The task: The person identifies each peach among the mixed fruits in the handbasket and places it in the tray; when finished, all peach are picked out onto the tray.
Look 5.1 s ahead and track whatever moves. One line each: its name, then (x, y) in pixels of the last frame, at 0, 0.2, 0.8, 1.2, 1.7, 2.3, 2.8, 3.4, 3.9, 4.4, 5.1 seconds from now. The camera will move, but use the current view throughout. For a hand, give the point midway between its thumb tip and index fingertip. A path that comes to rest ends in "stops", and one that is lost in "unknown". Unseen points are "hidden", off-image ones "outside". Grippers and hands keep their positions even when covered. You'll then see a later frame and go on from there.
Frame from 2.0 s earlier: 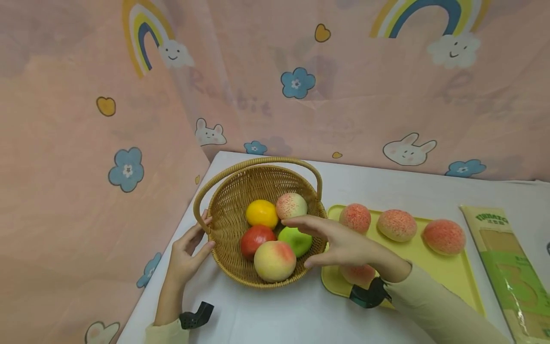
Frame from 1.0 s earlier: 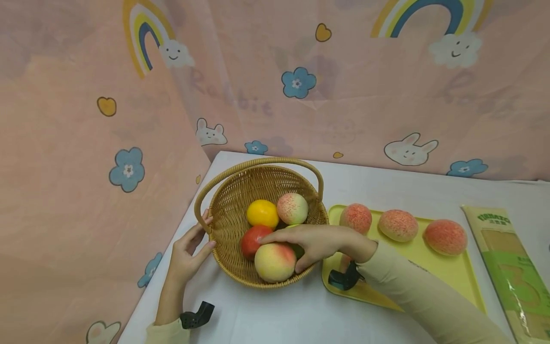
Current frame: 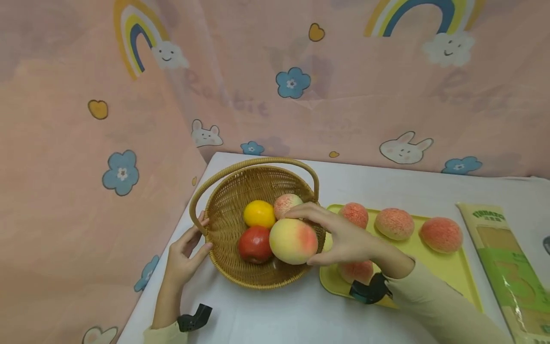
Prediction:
large yellow peach with red blush: (293, 241) (322, 238) (397, 257) (404, 268) (404, 274) stops
right hand: (302, 238) (331, 234) (406, 252) (411, 260) (411, 265) (400, 247) (339, 230) (287, 202) (274, 194) (275, 196) (277, 201)

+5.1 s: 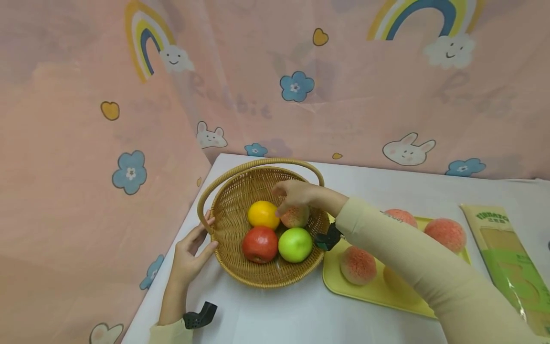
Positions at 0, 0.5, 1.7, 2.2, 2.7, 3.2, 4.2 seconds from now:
speckled pink and cream peach: (295, 213) (295, 214) (293, 219) (289, 221) (281, 219) (274, 219) (387, 223)
right hand: (281, 202) (288, 212) (297, 221) (292, 223) (284, 218) (278, 217) (399, 219)

